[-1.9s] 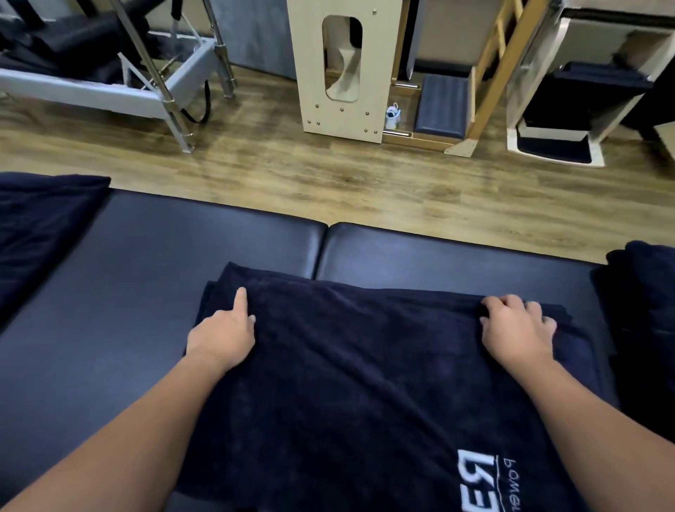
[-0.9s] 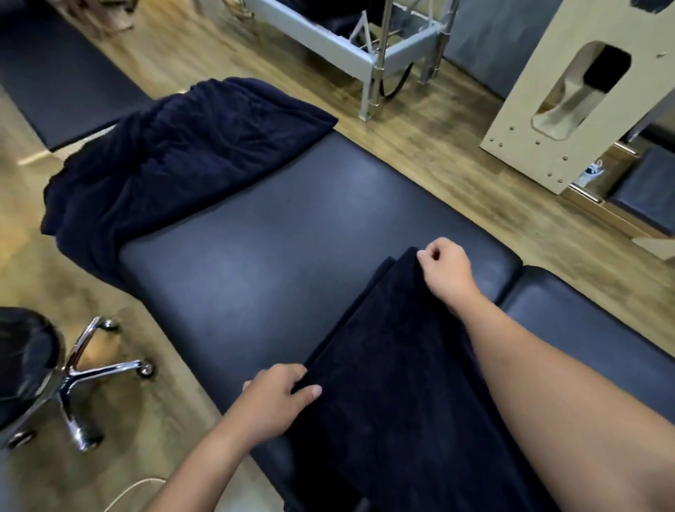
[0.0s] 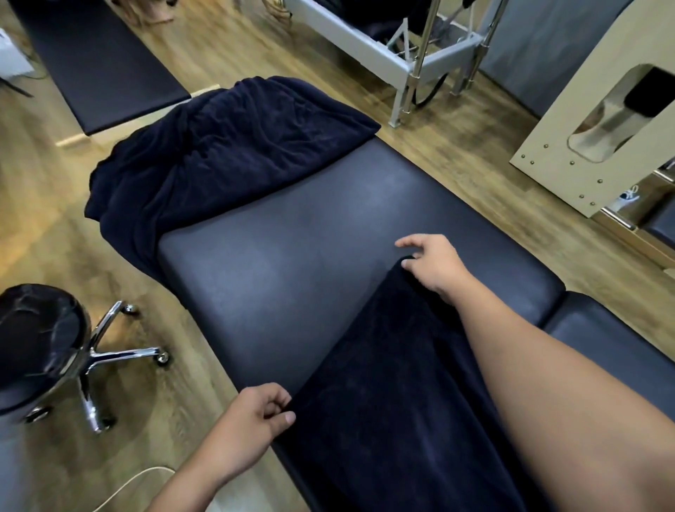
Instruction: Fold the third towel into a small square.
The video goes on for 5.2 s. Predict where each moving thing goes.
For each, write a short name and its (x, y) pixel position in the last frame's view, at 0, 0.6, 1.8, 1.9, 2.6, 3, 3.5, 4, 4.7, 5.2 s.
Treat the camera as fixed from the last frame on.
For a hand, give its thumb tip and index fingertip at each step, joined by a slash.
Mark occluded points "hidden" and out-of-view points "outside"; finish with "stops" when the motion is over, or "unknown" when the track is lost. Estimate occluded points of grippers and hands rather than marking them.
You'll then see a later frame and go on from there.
dark blue towel with white logo: (417, 433) (526, 467) outside outside outside outside outside (472, 439) (418, 400) (419, 397)
left hand: (291, 416)/(287, 421) (382, 407)/(395, 348) (606, 411)/(617, 396) (659, 467)/(674, 448) outside outside outside (486, 328)/(488, 339) (417, 333)/(422, 316) (411, 286)/(407, 286)
right hand: (403, 261)/(395, 244) (402, 338)/(409, 313) outside outside outside outside outside outside (325, 387)/(337, 366) (433, 403)/(438, 382)

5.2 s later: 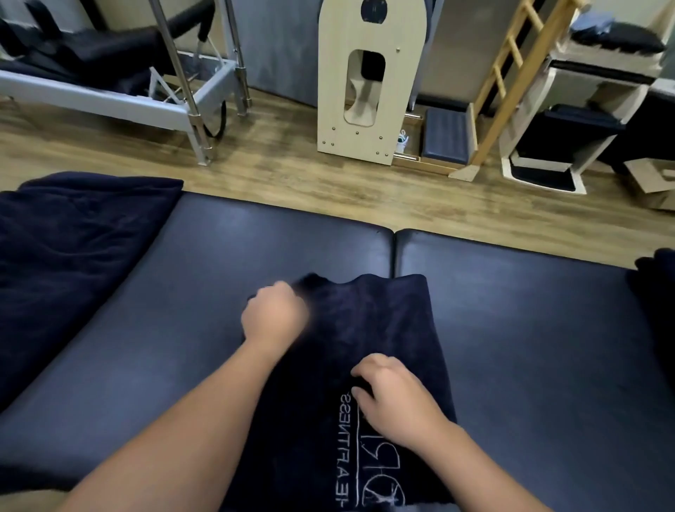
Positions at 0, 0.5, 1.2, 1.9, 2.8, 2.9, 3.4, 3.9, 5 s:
dark blue towel with white logo: (343, 385) (342, 384) (342, 374) (343, 372) (340, 331) (345, 328) (335, 327) (341, 323) (481, 385)
left hand: (286, 305)/(284, 307) (240, 368)/(249, 330) outside/(283, 470) outside/(267, 501) (260, 305)/(257, 291) (271, 291)/(263, 281) (325, 319)/(302, 286) (304, 344)/(288, 322) (463, 397)/(445, 343)
right hand: (353, 382)/(349, 363) (380, 365)/(384, 324) (418, 509)/(419, 446) outside/(444, 477) (423, 297)/(426, 293) (414, 279)/(418, 281) (381, 297)/(390, 289) (374, 297)/(387, 268) (553, 434)/(575, 421)

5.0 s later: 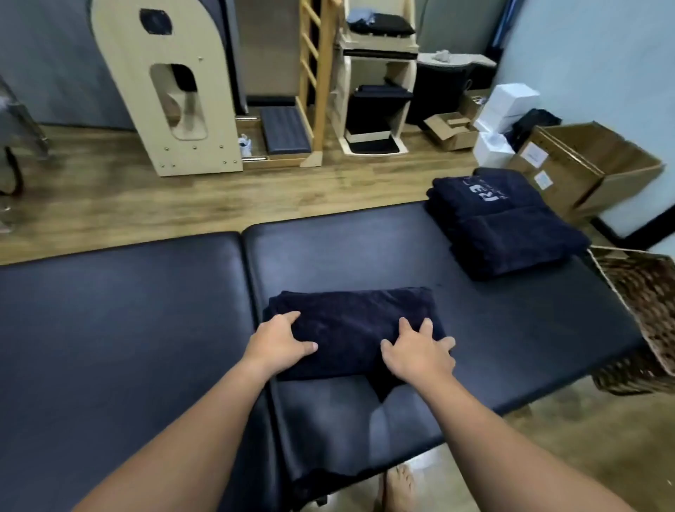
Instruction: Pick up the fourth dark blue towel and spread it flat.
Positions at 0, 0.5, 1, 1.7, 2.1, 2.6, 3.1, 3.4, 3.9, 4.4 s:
dark blue towel with white logo: (353, 330) (475, 324) (523, 296) (531, 289) stops
left hand: (317, 345)/(297, 310) (481, 336)/(450, 307) (552, 312)/(519, 287) (496, 341)/(484, 354) (362, 510)/outside outside outside outside outside outside
right hand: (386, 339)/(402, 322) (506, 321)/(528, 307) (568, 295)/(581, 279) (523, 337)/(540, 312) (414, 448)/(425, 451) outside outside outside outside outside

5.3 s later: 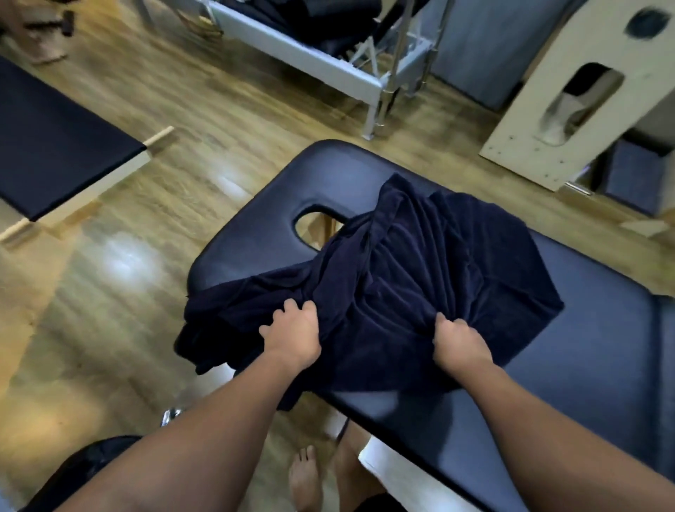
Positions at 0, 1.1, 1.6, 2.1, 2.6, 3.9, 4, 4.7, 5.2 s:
dark blue towel with white logo: (385, 296) (557, 372) (632, 394) (653, 404) (650, 468) (650, 481) (639, 472) (600, 352) (613, 372)
left hand: (306, 340)/(308, 318) (512, 374)/(519, 358) (610, 386)/(628, 356) (610, 431)/(623, 416) outside/(585, 503) (591, 418)/(615, 359) (589, 402)/(572, 356) (581, 252)/(589, 198) (652, 377)/(656, 302)
right hand: (442, 342)/(441, 327) (654, 403)/(648, 352) outside outside outside outside outside outside outside

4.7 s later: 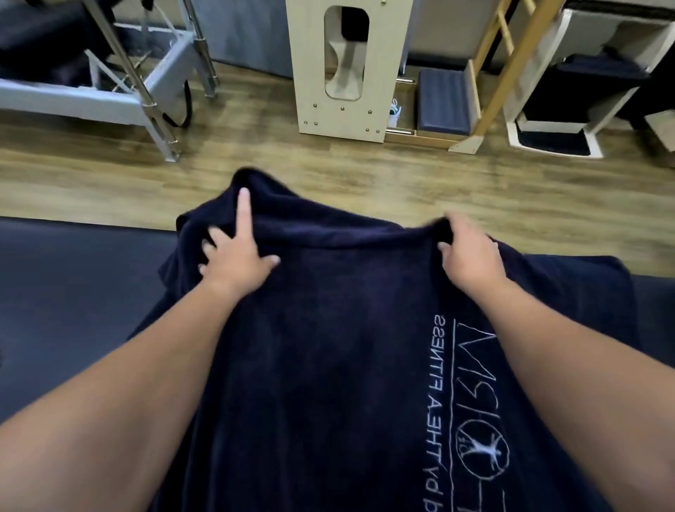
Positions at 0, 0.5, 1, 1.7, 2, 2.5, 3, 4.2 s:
dark blue towel with white logo: (353, 359) (370, 379) (385, 365) (397, 353) (406, 385) (420, 420) (437, 423) (432, 347)
left hand: (276, 257)/(241, 193) (392, 376)/(381, 277) (441, 395)/(455, 298) (451, 380)/(459, 284) (451, 372)/(481, 316) outside/(558, 486) outside/(553, 423) (522, 396)/(538, 305)
right hand: (445, 246)/(448, 221) (452, 324)/(458, 295) (579, 323)/(590, 305) (575, 299)/(576, 277) (584, 408)/(593, 376) outside outside (607, 290)/(605, 279)

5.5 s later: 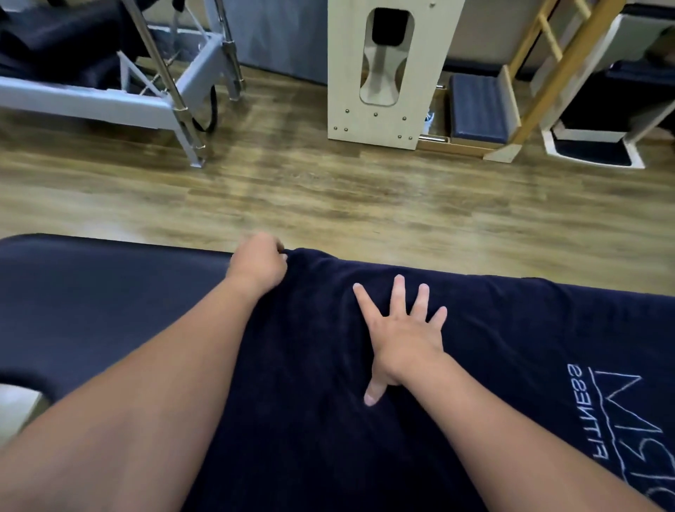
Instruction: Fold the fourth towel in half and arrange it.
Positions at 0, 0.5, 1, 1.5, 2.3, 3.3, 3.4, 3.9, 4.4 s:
dark blue towel with white logo: (432, 396) (426, 385) (426, 399) (428, 420) (468, 503) outside outside outside outside
left hand: (279, 255)/(280, 257) (235, 218)/(235, 211) (251, 260)/(240, 259) (218, 259)/(217, 270) (219, 491)/(197, 479) outside outside outside outside
right hand: (366, 399)/(363, 280) (366, 401)/(362, 279) (367, 401)/(361, 280) (351, 393)/(339, 300) outside/(296, 501) outside outside outside outside

